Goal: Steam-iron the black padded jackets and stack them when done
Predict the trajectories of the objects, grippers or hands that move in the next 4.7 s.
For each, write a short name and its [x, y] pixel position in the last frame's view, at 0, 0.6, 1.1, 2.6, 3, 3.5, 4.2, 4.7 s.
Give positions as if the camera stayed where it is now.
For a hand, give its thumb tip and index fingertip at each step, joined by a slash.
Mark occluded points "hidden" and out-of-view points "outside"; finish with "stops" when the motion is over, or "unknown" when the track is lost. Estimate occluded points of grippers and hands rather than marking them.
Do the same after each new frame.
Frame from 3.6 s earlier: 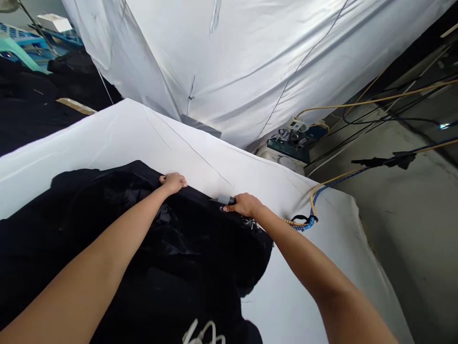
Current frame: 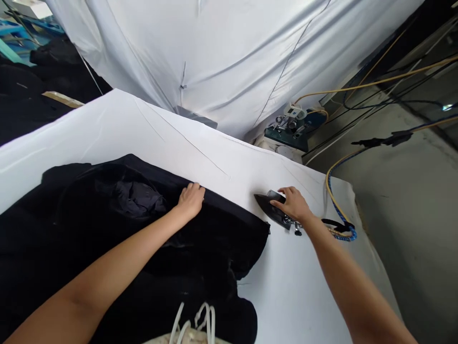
black padded jacket: [143, 248] [137, 261] [134, 279] [164, 227] [140, 232] [137, 247] [167, 168] [178, 165]
left hand: [201, 198]/[202, 197] [180, 208]/[185, 208] [172, 213]/[179, 210] [153, 178]/[159, 170] [101, 165]/[105, 160] [66, 245]/[125, 197] [130, 114]/[132, 96] [154, 136]/[161, 126]
right hand: [271, 202]/[276, 195] [250, 230]/[243, 225] [259, 259]/[251, 254] [219, 180]/[219, 181] [152, 162]/[162, 158] [149, 242]/[168, 203] [217, 153]/[217, 131] [205, 174]/[223, 165]

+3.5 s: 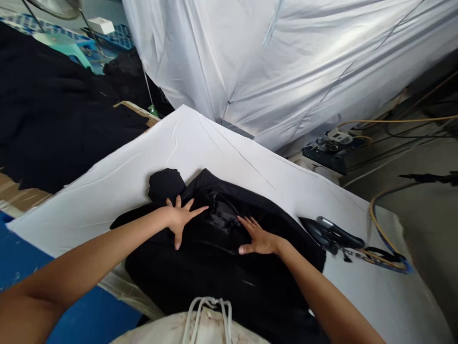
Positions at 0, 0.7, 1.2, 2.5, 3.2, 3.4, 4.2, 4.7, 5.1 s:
black padded jacket: [225, 253] [248, 188] [245, 183] [245, 187] [243, 197] [242, 200] [244, 203] [243, 203] [247, 206]
left hand: [177, 243]/[204, 206] [231, 144]/[232, 129] [233, 158]/[238, 149] [211, 217]/[226, 220] [203, 218]/[221, 212] [209, 231]/[221, 227] [277, 269]/[284, 257] [294, 282]/[304, 258] [296, 284]/[301, 257]
right hand: [239, 252]/[239, 217] [290, 180]/[291, 161] [266, 193]/[280, 186] [299, 222]/[291, 221] [299, 278]/[289, 257] [305, 273]/[297, 264] [314, 271]/[310, 256] [317, 259]/[315, 259] [330, 252]/[331, 249]

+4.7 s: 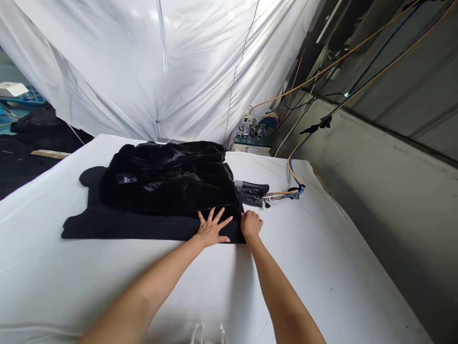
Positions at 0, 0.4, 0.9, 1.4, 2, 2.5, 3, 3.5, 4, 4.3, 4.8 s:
black padded jacket: [165, 193] [169, 194] [175, 194] [165, 194] [164, 196] [169, 197] [167, 191] [155, 188] [154, 185] [149, 185] [148, 184]
steam iron: [250, 194] [250, 194] [254, 202] [266, 224] [237, 232] [232, 233] [186, 232] [162, 226] [133, 220] [129, 220] [106, 220]
left hand: [229, 241]/[233, 217] [230, 242]/[232, 217] [231, 239]/[232, 216] [197, 230]/[196, 219] [177, 230]/[172, 214] [167, 233]/[160, 214] [152, 229]/[152, 212] [115, 215]/[124, 208] [100, 199]/[99, 199] [90, 192]/[88, 186] [98, 212]/[115, 193]
right hand: [245, 213]/[247, 215] [250, 202]/[253, 200] [243, 191]/[248, 190] [256, 214]/[265, 215] [228, 225]/[238, 222] [224, 226]/[234, 225] [178, 232]/[192, 224] [150, 222]/[169, 217] [122, 216]/[145, 212] [121, 216]/[144, 213] [97, 221]/[123, 216]

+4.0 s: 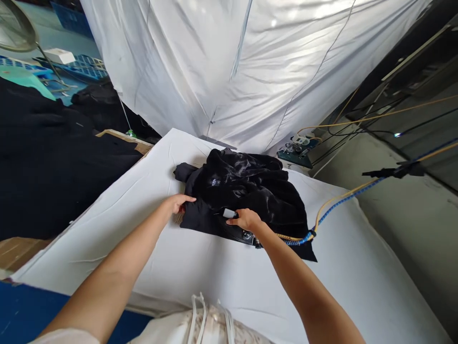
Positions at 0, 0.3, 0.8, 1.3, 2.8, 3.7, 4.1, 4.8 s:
steam iron: [237, 227] [234, 228] [219, 225] [212, 217] [196, 210] [203, 216] [190, 208] [244, 237]
left hand: [195, 199]/[192, 198] [187, 191]/[184, 184] [192, 210]/[204, 195] [184, 186]/[180, 182] [185, 174]/[192, 176] [181, 171]/[188, 173] [187, 171]/[193, 174] [210, 191]/[212, 195]
right hand: [227, 222]/[235, 220] [224, 221]/[234, 220] [209, 222]/[221, 220] [202, 204]/[214, 208] [183, 196]/[197, 199] [190, 204]/[205, 206] [177, 201]/[191, 203] [234, 228]/[244, 228]

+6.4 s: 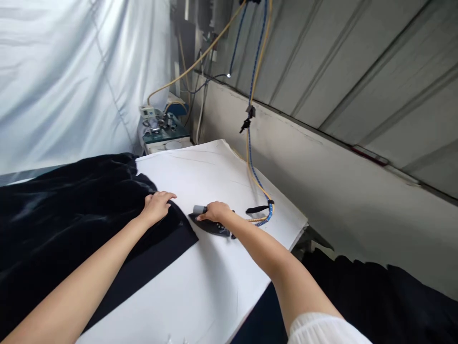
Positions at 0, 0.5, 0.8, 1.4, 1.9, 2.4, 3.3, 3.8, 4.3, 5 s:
black padded jacket: [79, 234] [23, 271] [43, 265] [18, 274] [5, 284] outside [95, 262] [28, 176] [58, 239] [47, 253]
steam iron: [210, 222] [217, 205] stops
left hand: [169, 203]/[177, 198] [98, 245]/[73, 218] outside outside outside outside [55, 223]/[71, 211] outside outside outside/[80, 315]
right hand: [197, 219]/[208, 214] [137, 215]/[131, 194] [87, 237]/[58, 207] outside outside outside [109, 268]/[134, 226] [125, 180]/[109, 171] [163, 246]/[156, 247] [177, 237]/[182, 226]

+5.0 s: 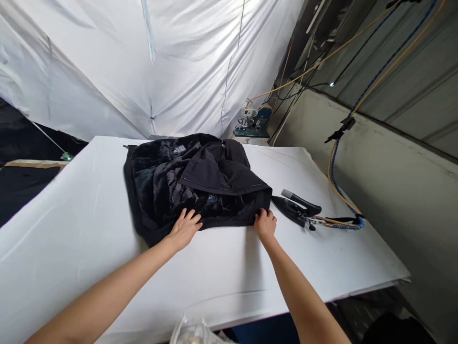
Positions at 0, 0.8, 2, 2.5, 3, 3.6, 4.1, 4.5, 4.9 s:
steam iron: [295, 209] [295, 209] [262, 215] [267, 216] [256, 219] [241, 222] [227, 220] [222, 220] [213, 221]
left hand: [191, 231]/[202, 228] [240, 223]/[245, 210] [205, 228]/[213, 226] [177, 229]/[170, 223] [158, 221]/[153, 221] [186, 223]/[189, 215] [188, 223]/[186, 201] [183, 225]/[182, 200] [152, 217]/[148, 212]
right hand: [257, 215]/[261, 209] [273, 223]/[270, 212] [255, 213]/[261, 209] [259, 213]/[265, 210] [246, 214]/[253, 211] [233, 219]/[243, 216] [216, 217]/[229, 214] [213, 219]/[223, 214] [199, 216]/[212, 213]

